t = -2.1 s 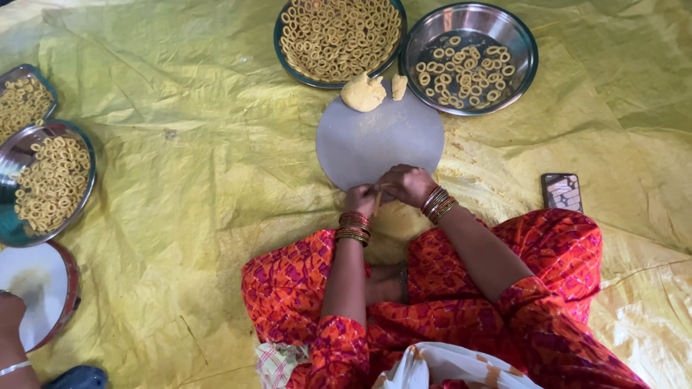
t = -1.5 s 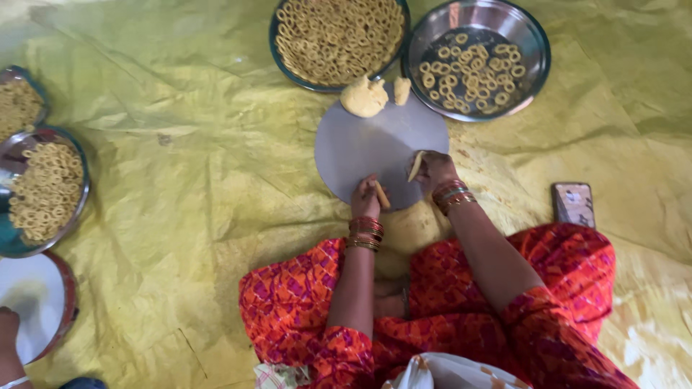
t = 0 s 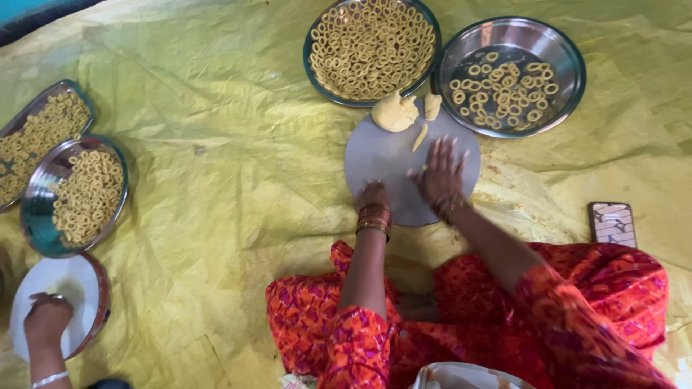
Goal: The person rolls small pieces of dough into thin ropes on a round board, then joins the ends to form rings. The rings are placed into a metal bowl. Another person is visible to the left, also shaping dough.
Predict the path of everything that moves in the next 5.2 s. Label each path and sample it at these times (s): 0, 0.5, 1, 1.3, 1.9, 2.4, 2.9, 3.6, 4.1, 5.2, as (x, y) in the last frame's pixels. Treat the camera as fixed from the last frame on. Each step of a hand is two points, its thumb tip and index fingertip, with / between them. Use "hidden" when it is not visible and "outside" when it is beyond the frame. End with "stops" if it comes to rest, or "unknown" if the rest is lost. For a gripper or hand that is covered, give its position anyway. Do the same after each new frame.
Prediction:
left hand: (387, 209)/(380, 177) (378, 191)/(380, 173) (387, 211)/(381, 179) (382, 195)/(381, 176) (385, 208)/(381, 176) (383, 203)/(380, 176) (383, 206)/(379, 178) (387, 220)/(378, 176) (389, 220)/(379, 177) (383, 199)/(378, 172)
right hand: (408, 168)/(437, 139) (400, 210)/(423, 172) (401, 199)/(424, 163) (407, 165)/(419, 144) (396, 197)/(416, 158) (396, 212)/(403, 178) (422, 197)/(421, 177) (399, 200)/(414, 157) (393, 182)/(400, 148) (388, 199)/(400, 159)

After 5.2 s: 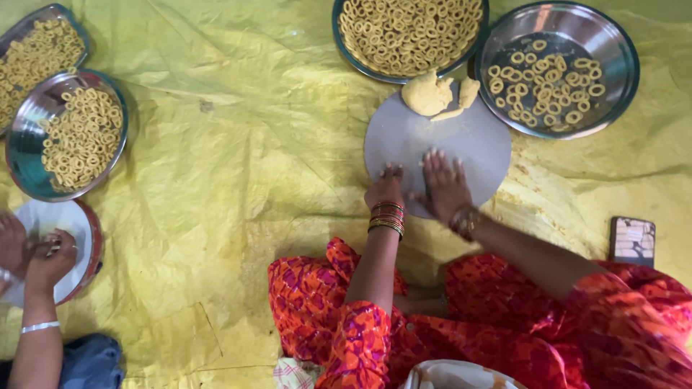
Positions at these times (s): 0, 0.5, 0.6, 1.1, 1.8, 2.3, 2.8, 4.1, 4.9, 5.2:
long thin dough rope: hidden (438, 183) (440, 173) (436, 178) (441, 176) (438, 178) (435, 150) (443, 160) (442, 164) (443, 191)
left hand: (402, 194)/(401, 165) (404, 208)/(402, 166) (405, 201)/(405, 162) (398, 195)/(402, 166) (395, 190)/(399, 165) (392, 192)/(397, 166) (391, 179)/(395, 166) (389, 175)/(383, 159) (398, 184)/(383, 162) (391, 178)/(384, 162)
right hand: (410, 195)/(428, 154) (413, 231)/(426, 185) (415, 211)/(432, 167) (413, 214)/(430, 173) (433, 204)/(451, 165) (431, 215)/(449, 172) (410, 165)/(433, 123) (400, 170)/(416, 136) (399, 184)/(413, 146) (419, 236)/(429, 193)

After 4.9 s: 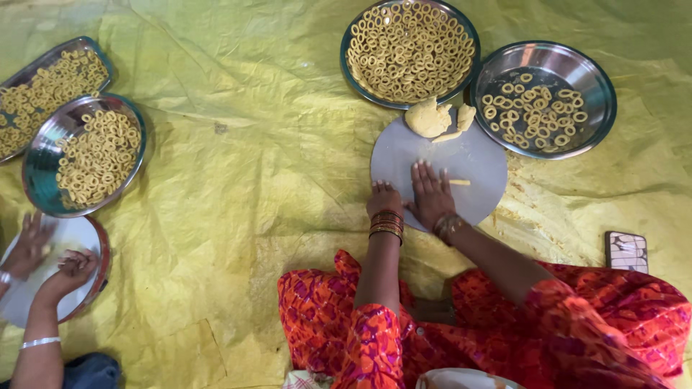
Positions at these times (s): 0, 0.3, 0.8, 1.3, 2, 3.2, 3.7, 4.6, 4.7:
long thin dough rope: (443, 182) (445, 206) (442, 190) (437, 185) (438, 183) (440, 201) (443, 202) (442, 202) (440, 187)
left hand: (401, 202)/(386, 181) (394, 197)/(387, 182) (390, 193)/(384, 182) (388, 202)/(380, 186) stops
right hand: (403, 200)/(415, 165) (423, 250)/(431, 208) (414, 218)/(429, 179) (421, 192)/(440, 157) (427, 187)/(447, 154) (446, 229)/(456, 188) (455, 236)/(463, 194) (454, 235)/(460, 193) (447, 208)/(459, 168)

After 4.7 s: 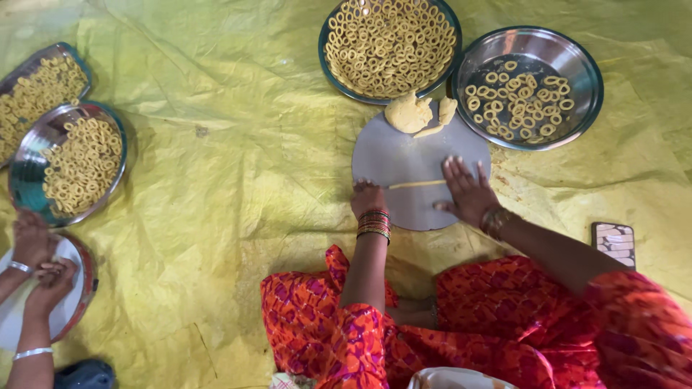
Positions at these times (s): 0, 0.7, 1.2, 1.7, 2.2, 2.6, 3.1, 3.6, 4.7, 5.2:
long thin dough rope: (427, 183) (433, 173) (432, 186) (429, 174) (433, 176) (431, 192) (436, 181) (425, 194) (449, 192) (422, 177)
short thin dough rope: hidden hidden hidden hidden hidden hidden hidden hidden (472, 181) (445, 129)
left hand: (376, 194)/(369, 183) (382, 190)/(375, 176) (384, 189)/(377, 173) (386, 196)/(379, 173) (394, 195)/(377, 161) (391, 190)/(377, 159) (386, 191)/(372, 160) (402, 189)/(402, 162) (434, 186)/(435, 184) (399, 190)/(389, 170)
right hand: (434, 204)/(446, 162) (425, 198)/(441, 159) (425, 228)/(440, 188) (404, 195)/(428, 158) (394, 201)/(399, 165) (397, 220)/(398, 189) (395, 207)/(414, 170) (433, 203)/(433, 184) (485, 160)/(475, 154) (467, 125)/(474, 112)

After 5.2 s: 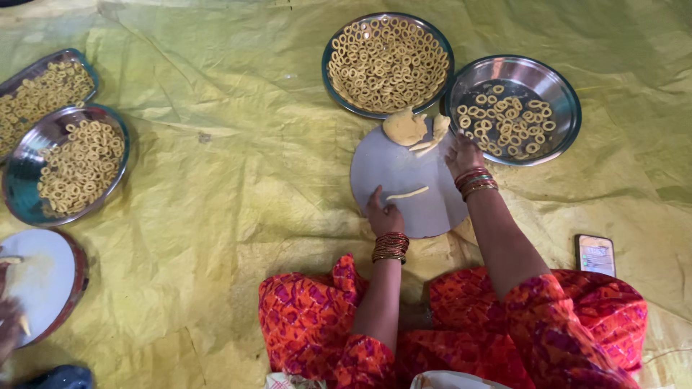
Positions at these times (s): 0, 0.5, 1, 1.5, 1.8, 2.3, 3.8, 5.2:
long thin dough rope: (408, 194) (412, 207) (408, 191) (407, 191) (407, 190) (414, 204) (417, 190) (416, 184)
left hand: (386, 206)/(377, 187) (356, 204)/(353, 191) (384, 207)/(381, 197) (388, 206)/(390, 195) (388, 207)/(388, 196) (438, 200)/(437, 193) (363, 193)/(358, 192) (356, 186)/(357, 186)
right hand: (448, 148)/(453, 138) (402, 242)/(417, 201) (387, 199)/(400, 166) (394, 219)/(399, 181) (399, 206)/(410, 169) (419, 233)/(424, 208) (409, 203)/(430, 169) (403, 200)/(424, 166)

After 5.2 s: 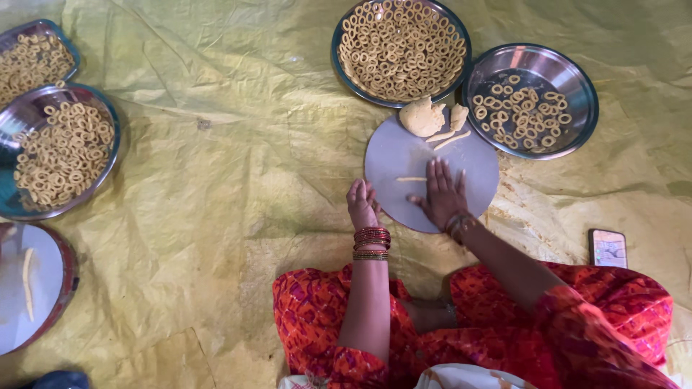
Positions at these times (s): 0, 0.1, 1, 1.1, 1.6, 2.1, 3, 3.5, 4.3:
long thin dough rope: (424, 179) (423, 192) (421, 203) (422, 203) (423, 193) (423, 178) (422, 194) (422, 176) (420, 192)
right hand: (410, 197)/(432, 161) (412, 221)/(431, 183) (402, 249)/(416, 206) (397, 245)/(407, 202) (386, 223)/(395, 188) (379, 193)/(391, 159) (390, 228)/(401, 190) (378, 197)/(390, 162) (387, 223)/(387, 190)

